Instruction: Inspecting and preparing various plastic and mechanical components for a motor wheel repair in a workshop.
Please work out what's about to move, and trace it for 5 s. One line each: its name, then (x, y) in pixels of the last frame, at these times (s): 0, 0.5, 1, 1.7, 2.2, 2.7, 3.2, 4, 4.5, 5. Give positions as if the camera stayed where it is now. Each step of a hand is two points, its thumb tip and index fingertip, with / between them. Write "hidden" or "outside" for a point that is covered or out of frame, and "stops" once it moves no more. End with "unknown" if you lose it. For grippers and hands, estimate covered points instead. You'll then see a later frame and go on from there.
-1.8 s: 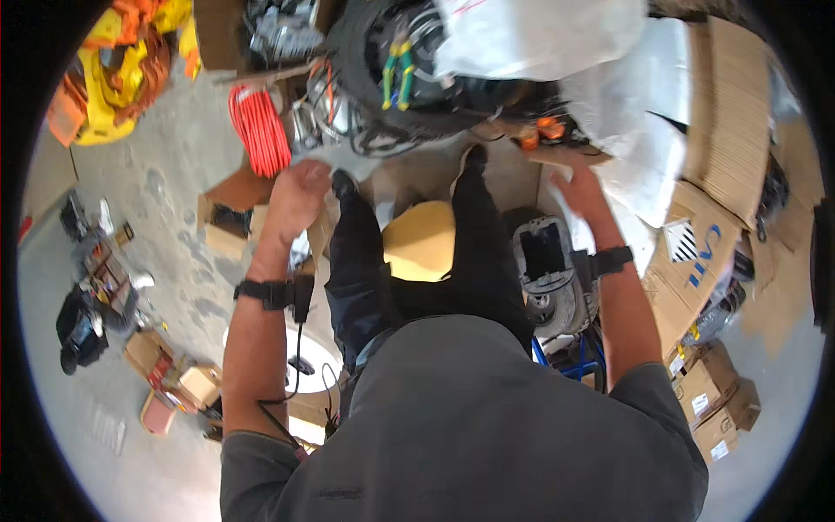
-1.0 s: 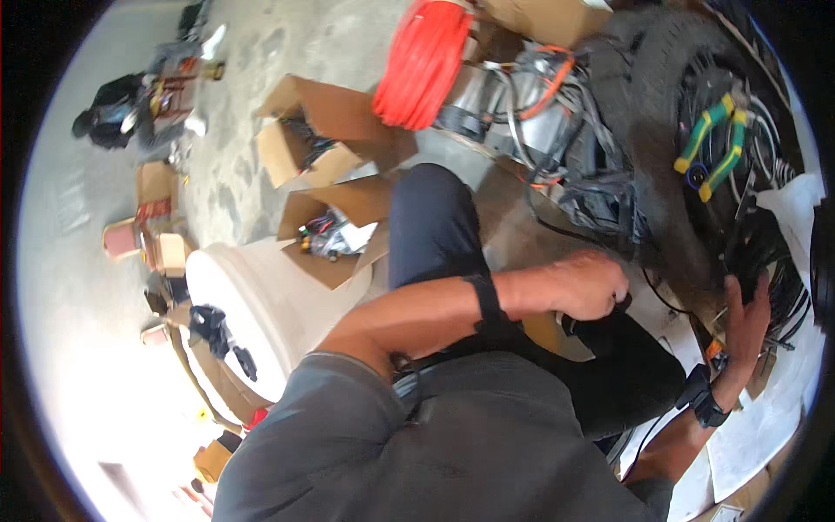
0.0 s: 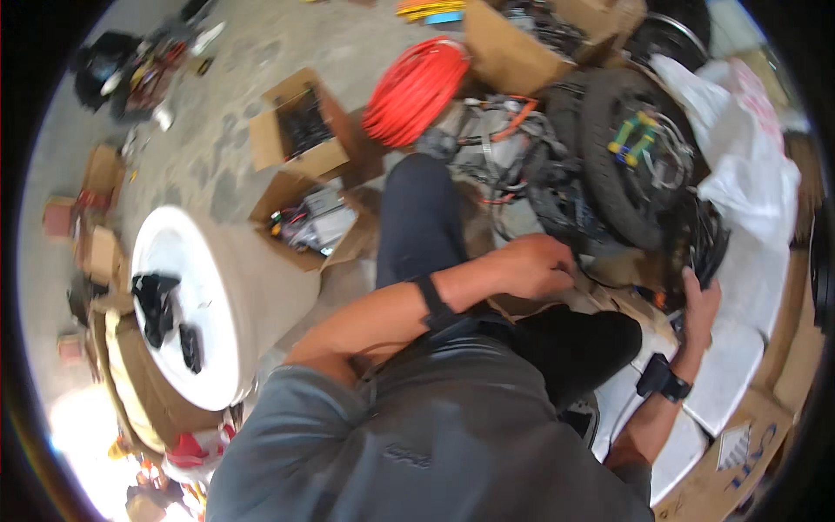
coil of black cables: (698, 241) (675, 284) (601, 267) (557, 266) (559, 265) (552, 248) (536, 223) (534, 165) (613, 152) (701, 196)
white plastic bag with red print: (737, 150) (737, 150) (737, 150) (737, 150) (737, 150) (737, 150) (737, 150) (789, 221) hidden (794, 341)
left hand: (569, 285)/(569, 272) (549, 267)/(546, 257) (571, 251)/(578, 227) (538, 272)/(552, 236) (538, 265)/(552, 224) (540, 242)/(546, 222) (520, 226)/(523, 194) (522, 171)/(520, 132) (623, 146)/(620, 118) (695, 215)/(692, 168)
right hand: (689, 271)/(693, 267) (687, 317)/(682, 302) (642, 347)/(633, 314) (595, 299)/(608, 270) (607, 295)/(610, 267) (613, 270)/(605, 261) (618, 270)/(619, 250) (800, 289)/(802, 290) unknown

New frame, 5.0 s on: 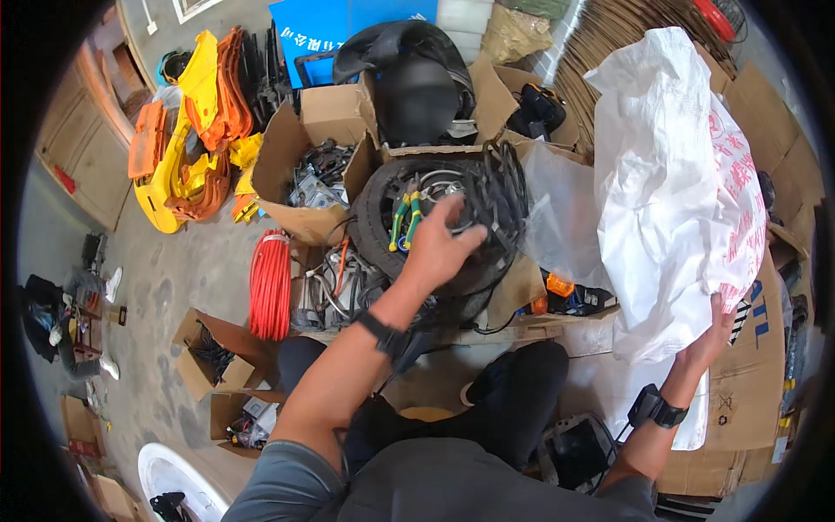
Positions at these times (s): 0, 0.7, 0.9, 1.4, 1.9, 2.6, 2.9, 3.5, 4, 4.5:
coil of black cables: (498, 198) (494, 225) stops
white plastic bag with red print: (678, 189) (345, 232) (344, 233) (185, 221) (107, 285) (146, 248) (236, 283) (245, 294) stops
flat dark metal bracket: hidden hidden hidden hidden hidden hidden hidden (426, 320) (398, 372) (376, 386)
left hand: (475, 235)/(450, 201) (340, 324)/(346, 286) (343, 321)/(350, 299) (175, 316)/(167, 294) (127, 340)/(113, 324) (144, 300)/(136, 303) (222, 315)/(210, 305) (300, 351)/(293, 335) (393, 369)/(394, 356) (371, 382)/(363, 378)
right hand: (716, 293)/(726, 279) (431, 351)/(406, 334) (399, 367)/(374, 359) (408, 384)/(389, 355) (468, 369)/(462, 357) (446, 356)/(445, 339) (429, 325)/(436, 309) (433, 330)/(432, 335) (411, 380)/(402, 387) (449, 304)/(464, 286)

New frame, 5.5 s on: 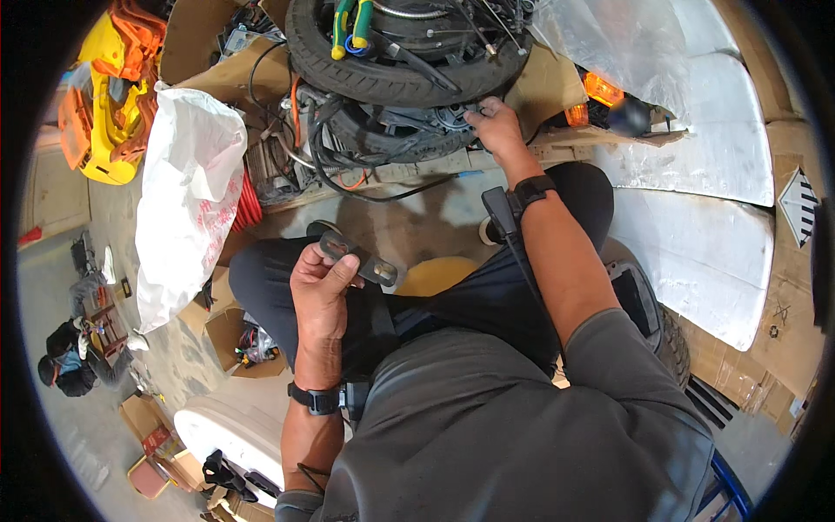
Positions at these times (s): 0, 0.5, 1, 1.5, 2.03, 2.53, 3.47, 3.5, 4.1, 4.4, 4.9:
flat dark metal bracket: (359, 261) (356, 256) (349, 248) (350, 256) (330, 259) (323, 256) (309, 107) (312, 104) (312, 79) (244, 52) (250, 81)
metal sprocket: (453, 119) (455, 140) (399, 209) (383, 235) (357, 229) (350, 228) (356, 99) (358, 97) (358, 72) (283, 33) hidden
black pedal with crank arm: (411, 120) (411, 120) (411, 120) (411, 120) (426, 118) (426, 140) (413, 152) (412, 153) (409, 157) (409, 162) (411, 155)
left hand: (351, 257)/(338, 252) (349, 243)/(339, 239) (380, 243)/(361, 220) (383, 247)/(367, 233) (354, 242)/(344, 230) (342, 238)/(341, 225) (350, 102)/(328, 94) (354, 96)/(332, 90) (350, 70)/(331, 65) (283, 27)/(276, 31) (290, 68)/(280, 70)
right hand: (466, 114)/(475, 104) (475, 142)/(472, 127) (424, 209)/(417, 190) (407, 237)/(403, 220) (458, 135)/(461, 108) (454, 151)/(462, 141) (468, 173)/(459, 159) (467, 175)/(458, 159) (459, 172)/(450, 153) (456, 175)/(447, 156) (456, 166)/(446, 148)

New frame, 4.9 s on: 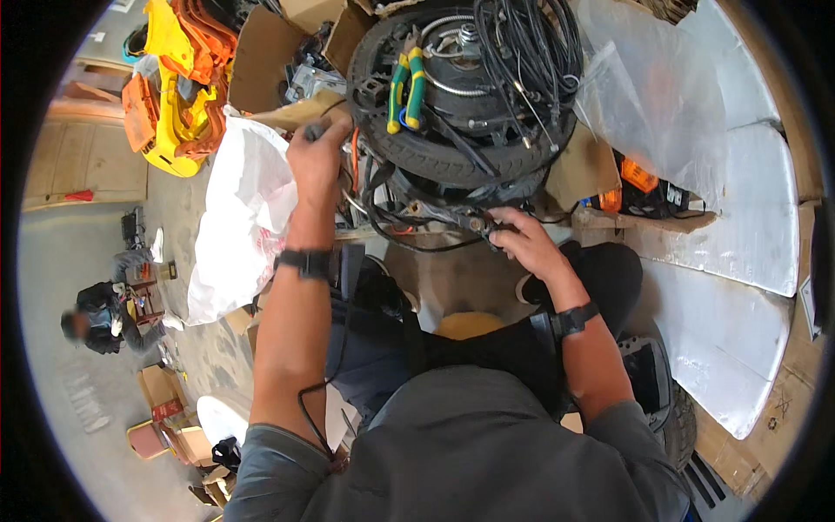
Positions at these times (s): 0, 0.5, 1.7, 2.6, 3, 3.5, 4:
flat dark metal bracket: (314, 133) (374, 294) (372, 316) (363, 305) (366, 308) (367, 305) (355, 293)
black pedal with crank arm: (457, 218) (456, 256) (388, 252) (387, 280) (387, 283) (391, 288) (378, 273)
left hand: (351, 126)/(342, 125) (398, 273)/(389, 245) (367, 268)/(366, 239) (400, 307)/(374, 230) (398, 293)/(380, 233) (399, 286)/(385, 241) (383, 275)/(355, 246)
right hand: (493, 237)/(488, 216) (480, 267)/(470, 232) (442, 276)/(440, 262) (443, 278)/(441, 280) (444, 284)/(443, 274) (445, 298)/(446, 271) (446, 300)/(439, 269)

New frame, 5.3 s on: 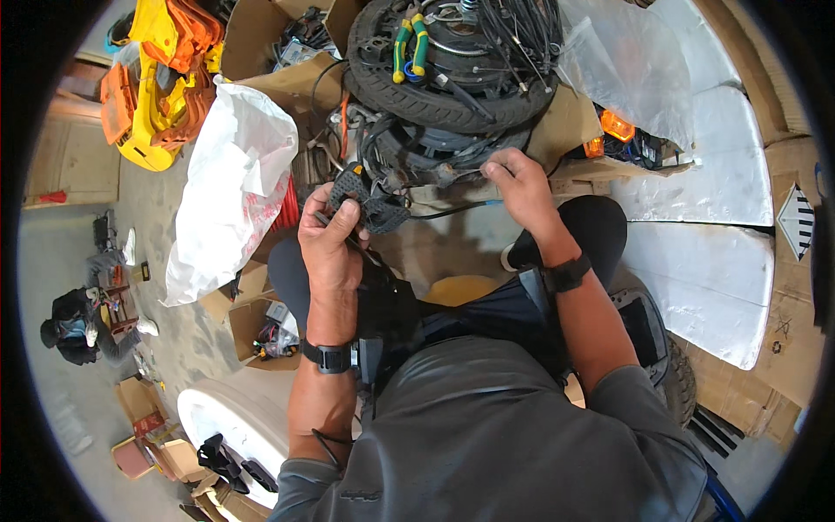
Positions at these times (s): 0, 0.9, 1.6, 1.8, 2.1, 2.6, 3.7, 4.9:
black pedal with crank arm: (378, 200) (380, 204) (360, 204) (368, 203) (368, 206) (338, 199) (405, 213) (396, 210)
left hand: (351, 203)/(339, 187) (351, 205)/(342, 186) (328, 206)/(328, 187) (335, 206)/(336, 186) (339, 207)/(339, 189) (306, 206)/(305, 185) (400, 225)/(375, 197) (375, 207)/(362, 197)
right hand: (490, 167)/(489, 166) (448, 178)/(441, 170) (456, 184)/(449, 165) (447, 187)/(438, 169) (448, 177)/(448, 168) (448, 168)/(439, 175) (439, 204)/(437, 195) (442, 193)/(434, 171)

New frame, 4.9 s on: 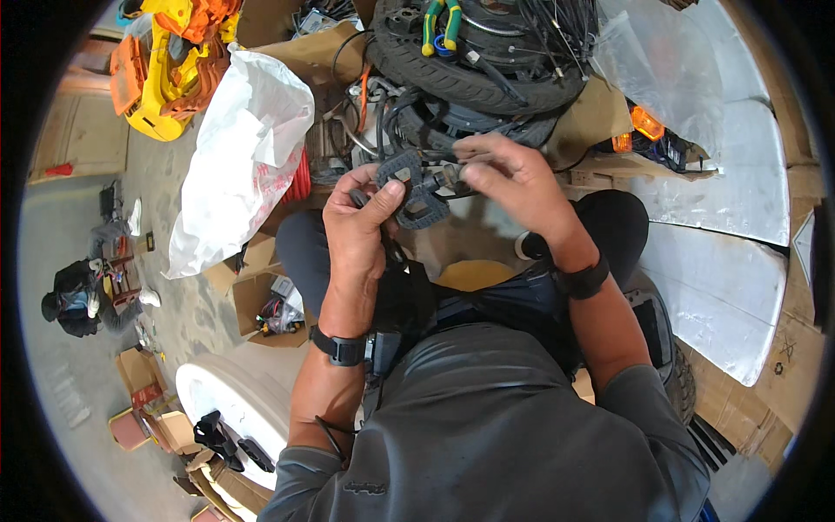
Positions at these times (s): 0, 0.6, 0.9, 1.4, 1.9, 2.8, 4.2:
flat dark metal bracket: (378, 224) (382, 225) (378, 232) (358, 198) (350, 200) (353, 204) (396, 238)
black pedal with crank arm: (420, 187) (426, 191) (407, 183) (412, 176) (400, 175) (406, 188) (417, 184)
left hand: (398, 182)/(384, 171) (410, 193)/(395, 171) (378, 179)/(374, 164) (399, 186)/(379, 164) (390, 188)/(382, 168) (391, 195)/(384, 171) (391, 176)/(394, 157)
right hand: (470, 173)/(462, 150) (452, 185)/(448, 175) (462, 210)/(457, 180) (461, 218)/(450, 176) (466, 150)/(458, 157) (473, 184)/(469, 182) (479, 217)/(485, 211)

